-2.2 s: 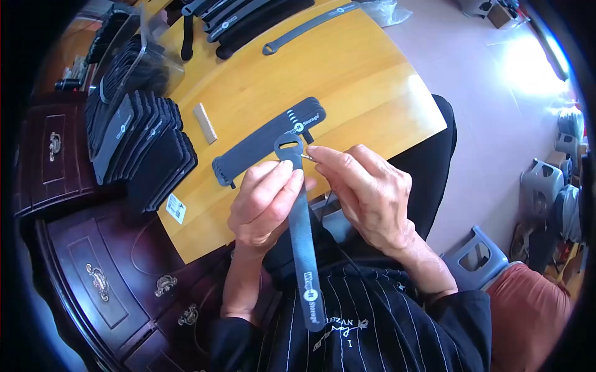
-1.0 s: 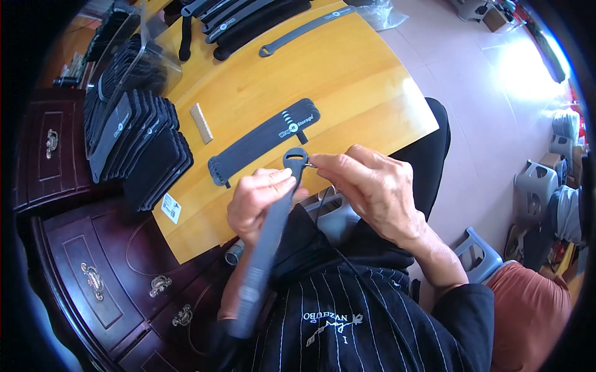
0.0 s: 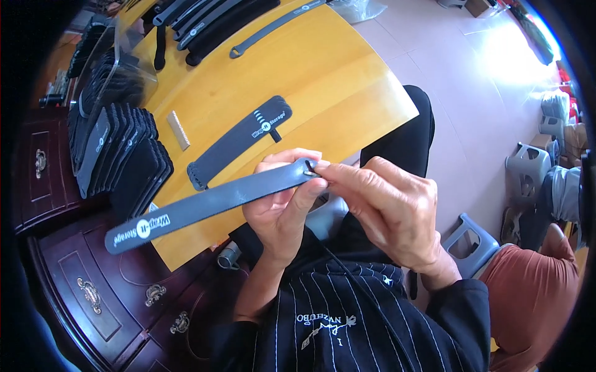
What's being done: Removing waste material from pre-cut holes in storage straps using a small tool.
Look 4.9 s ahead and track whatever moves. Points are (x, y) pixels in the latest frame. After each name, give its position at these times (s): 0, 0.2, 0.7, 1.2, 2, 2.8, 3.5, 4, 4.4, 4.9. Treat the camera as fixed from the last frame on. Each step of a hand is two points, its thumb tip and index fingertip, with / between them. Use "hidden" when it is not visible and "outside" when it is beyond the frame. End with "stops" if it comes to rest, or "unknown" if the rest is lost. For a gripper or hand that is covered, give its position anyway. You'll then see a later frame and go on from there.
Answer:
small pointed metal tool: (315, 174) (327, 175) (321, 158) (334, 155) (358, 150) (311, 73) (287, 42) (289, 43) (288, 123) (269, 179)
gray storage strap: (214, 202) (219, 184) (234, 160) (218, 126) (224, 133) (307, 187) (201, 129) (172, 156) (174, 192) (199, 194)
gray storage strap: hidden hidden hidden hidden hidden (443, 19) (318, 33) (296, 41) (284, 43) (284, 43)
left hand: (322, 180)/(302, 162) (328, 177)/(317, 155) (316, 175)/(326, 173) (322, 173)/(317, 171) (253, 170)/(276, 200) (308, 272)/(298, 283) (224, 195)/(260, 176) (199, 191)/(230, 158) (211, 187)/(214, 155) (238, 179)/(233, 153)
right hand: (346, 193)/(333, 166) (347, 189)/(338, 166) (342, 166)/(329, 148) (335, 184)/(326, 162) (330, 195)/(332, 112) (459, 14)/(459, 22) (296, 47)/(303, 41) (281, 51)/(288, 42) (300, 140)/(303, 130) (283, 190)/(278, 174)

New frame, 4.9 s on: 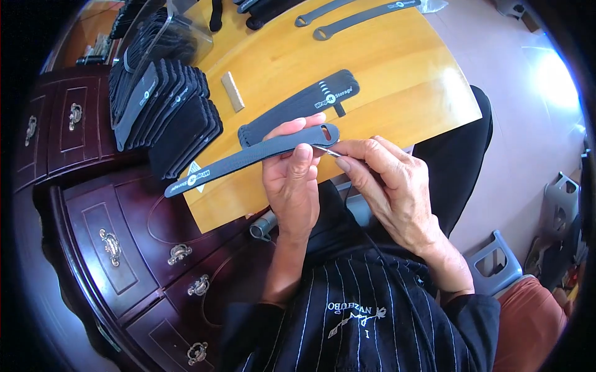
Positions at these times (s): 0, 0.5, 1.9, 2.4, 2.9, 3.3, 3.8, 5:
small pointed metal tool: (331, 153) (331, 155) (337, 149) (341, 151) (346, 139) (348, 144) (357, 150) (428, 142)
gray storage strap: (251, 156) (268, 185) (292, 216) (321, 221) (337, 218) (333, 221) (279, 221) (309, 123)
left hand: (297, 147)/(296, 118) (312, 160)/(293, 136) (323, 169)/(323, 154) (324, 172)/(332, 161) (332, 169)/(339, 159) (334, 174)/(342, 165) (340, 174)/(335, 164) (342, 185)/(343, 195)
right hand: (344, 166)/(341, 149) (345, 169)/(340, 150) (364, 162)/(352, 142) (356, 162)/(350, 149) (362, 153)/(359, 136) (371, 158)/(360, 137) (375, 160)/(365, 140) (406, 173)/(408, 117)

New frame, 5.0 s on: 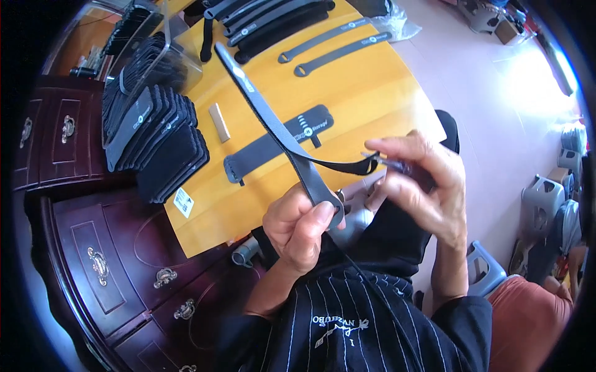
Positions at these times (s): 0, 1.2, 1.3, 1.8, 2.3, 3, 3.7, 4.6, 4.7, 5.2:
small pointed metal tool: (393, 165) (443, 49) (395, 59) (351, 81) (353, 76) (329, 186) (328, 183) (328, 181) (326, 181) (328, 188)
gray storage strap: (292, 153) (288, 163) (278, 154) (258, 149) (218, 170) (239, 186) (245, 194) (287, 252) (286, 250) (312, 260)
gray storage strap: (312, 159) (450, 58) (392, 68) (368, 69) stops
left hand: (320, 206)/(321, 215) (302, 238)/(294, 244) (298, 228)/(294, 235) (279, 208)/(284, 215) (285, 208)/(273, 188) (296, 179)/(299, 165) (302, 177)/(303, 168) (310, 184)/(311, 175) (308, 183)/(311, 176) (310, 191)/(315, 185)
right hand: (375, 192)/(376, 145) (445, 60)/(450, 56) (406, 71)/(410, 68) (355, 86)/(361, 75) (347, 80)/(357, 66) (341, 201)/(337, 183) (342, 194)/(337, 178) (350, 191)/(344, 179) (348, 192)/(342, 179) (338, 197)/(331, 191)

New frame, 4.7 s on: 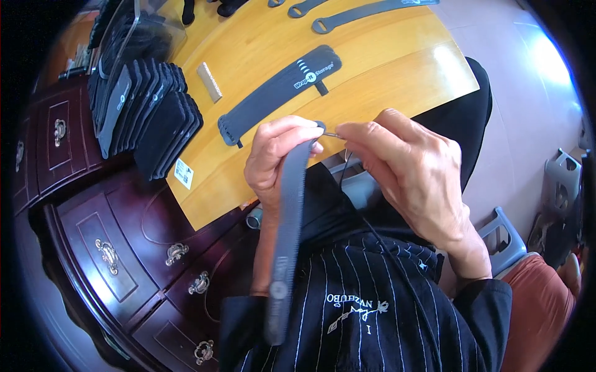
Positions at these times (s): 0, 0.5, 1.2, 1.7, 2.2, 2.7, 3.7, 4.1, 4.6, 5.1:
small pointed metal tool: (333, 136) (337, 144) (334, 140) (340, 135) (348, 128) (409, 121) (501, 50) (401, 54) (371, 48) (359, 208)
gray storage strap: (289, 223) (321, 233) (243, 189) (250, 143) (248, 151) (264, 93) (410, 210) (407, 172) (372, 189) (352, 198)
gray storage strap: hidden hidden hidden hidden hidden hidden (507, 69) (443, 44) (424, 32) (419, 40)
left hand: (312, 139)/(315, 130) (316, 149)/(320, 141) (325, 151)/(324, 142) (354, 145)/(349, 146) (346, 167)/(350, 183) (348, 157)/(355, 174) (383, 230)/(364, 230) (356, 214)/(354, 202) (328, 212)/(326, 201) (313, 218)/(313, 207)
right hand: (363, 149)/(354, 134) (350, 156)/(342, 148) (351, 152)/(343, 129) (384, 169)/(377, 146) (379, 145)/(365, 121) (368, 179)/(343, 108) (496, 51)/(506, 55) (404, 60)/(413, 53) (362, 51)/(379, 46) (350, 230)/(348, 192)

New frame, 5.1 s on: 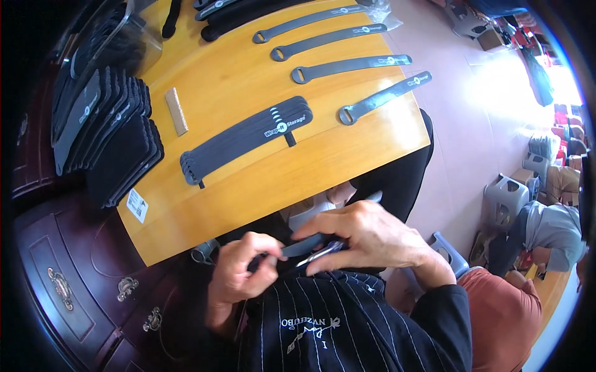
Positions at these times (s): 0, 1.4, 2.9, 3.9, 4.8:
small pointed metal tool: (321, 252) (360, 120) (343, 128) (332, 129) (327, 127)
gray storage strap: (312, 243) (254, 159) (256, 160) (255, 159) (253, 154)
left hand: (274, 259)/(274, 250) (198, 188)/(188, 183) (192, 189)/(183, 186) (189, 187)/(182, 186) (195, 189)/(187, 184)
right hand: (315, 271)/(310, 238) (336, 130)/(343, 132) (319, 133)/(334, 139) (315, 133)/(331, 132) (304, 131)/(318, 128)

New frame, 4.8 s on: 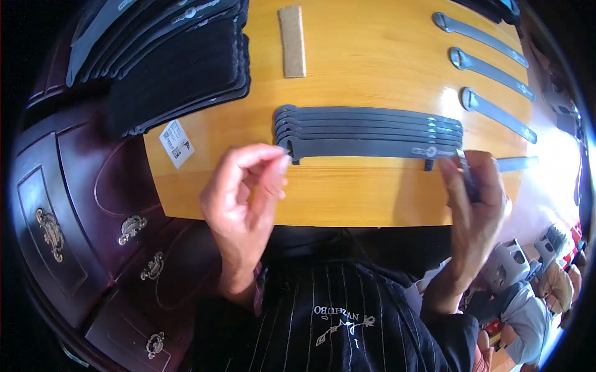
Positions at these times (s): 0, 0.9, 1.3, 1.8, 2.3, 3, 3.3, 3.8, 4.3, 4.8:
small pointed metal tool: (468, 175) (489, 194) (454, 217) (478, 200) (489, 179) (488, 176) (486, 176) (470, 177) (468, 172) (469, 171)
gray storage strap: (510, 164) (503, 199) (442, 213) (364, 184) (364, 169) (361, 157) (361, 156) (379, 154) stops
left hand: (285, 162)/(276, 151) (405, 211)/(416, 197) (365, 214)/(373, 200) (288, 187)/(285, 167) (288, 173)/(280, 154) (285, 160)/(275, 147) (288, 159)/(277, 146) (270, 157)/(258, 149) stops
right hand: (445, 162)/(456, 167) (482, 189)/(490, 186) (440, 217)/(449, 211) (450, 197)/(453, 190) (462, 180)/(471, 182) (463, 172)/(469, 180) (461, 169)/(467, 178) (445, 169)/(457, 178) (445, 165)/(457, 175) (447, 163)/(458, 173)

